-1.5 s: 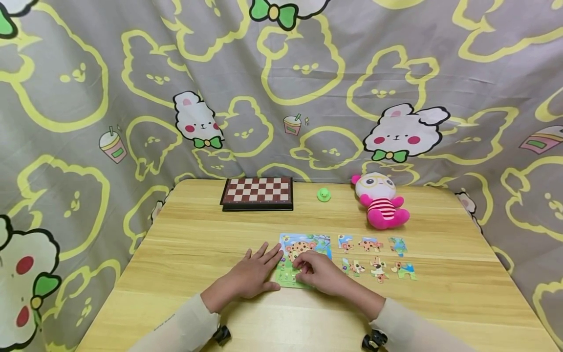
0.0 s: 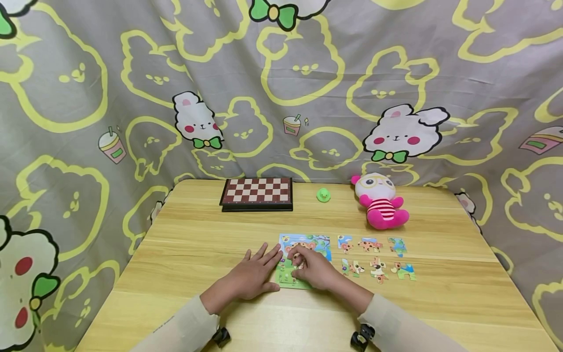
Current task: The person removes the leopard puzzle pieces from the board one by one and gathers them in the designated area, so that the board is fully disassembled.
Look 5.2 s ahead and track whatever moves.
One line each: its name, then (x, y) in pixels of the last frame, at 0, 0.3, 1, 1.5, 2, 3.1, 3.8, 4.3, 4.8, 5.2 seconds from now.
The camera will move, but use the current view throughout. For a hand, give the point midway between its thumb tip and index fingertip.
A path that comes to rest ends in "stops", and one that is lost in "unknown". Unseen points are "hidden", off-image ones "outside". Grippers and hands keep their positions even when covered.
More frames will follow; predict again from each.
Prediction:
green grass corner puzzle piece: (289, 275) (290, 274) (292, 272) (305, 277) (325, 282) (351, 295) stops
right hand: (290, 269) (291, 266) (294, 265) (309, 267) (329, 273) (353, 287) (352, 287) (346, 283) (336, 278) (326, 274)

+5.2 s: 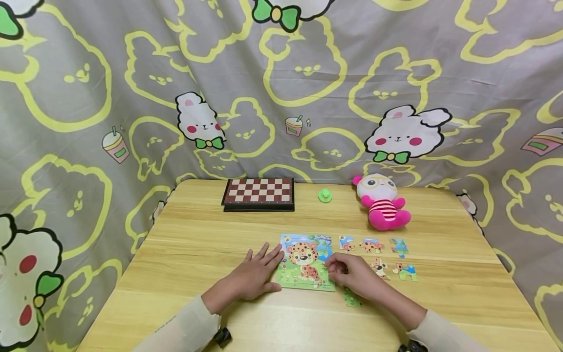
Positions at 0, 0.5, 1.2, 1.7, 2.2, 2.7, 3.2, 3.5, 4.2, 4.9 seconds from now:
leopard body puzzle piece: (307, 277) (307, 277) (306, 276) (305, 275) (306, 274) (305, 273) (306, 272) (308, 273) (332, 277) (360, 284)
right hand: (327, 274) (311, 273) (306, 274) (306, 276) (304, 274) (305, 271) (306, 268) (309, 269) (332, 271) (361, 278)

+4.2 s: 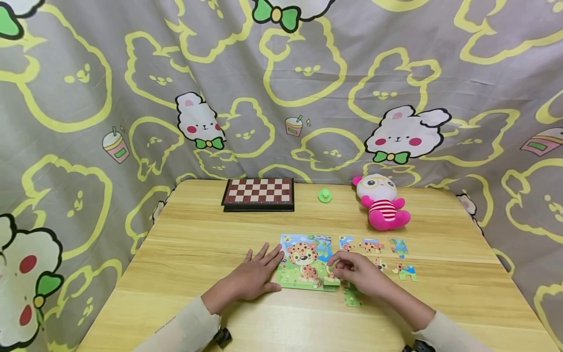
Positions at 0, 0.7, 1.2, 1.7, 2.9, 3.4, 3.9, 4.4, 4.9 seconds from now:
leopard body puzzle piece: (332, 277) (360, 284) (377, 289) (381, 294) stops
right hand: (332, 271) (361, 279) (377, 284) (382, 290) (372, 282) (349, 274) (326, 269) (314, 272) (313, 277)

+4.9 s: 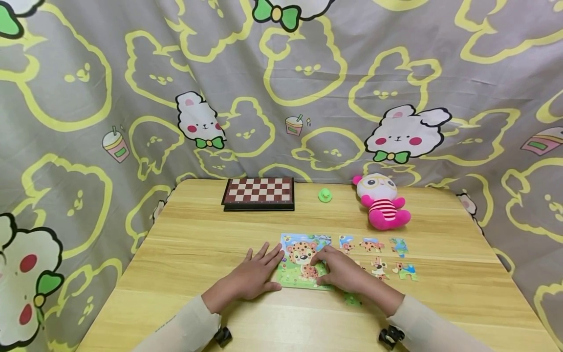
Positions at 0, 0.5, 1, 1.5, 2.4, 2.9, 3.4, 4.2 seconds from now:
leopard tail corner puzzle piece: (323, 274) (322, 273) (321, 274) (332, 274) (378, 286) (400, 291) (411, 296) (412, 298)
right hand: (313, 276) (313, 278) (313, 274) (324, 273) (372, 281) (393, 286) (404, 292) (405, 291)

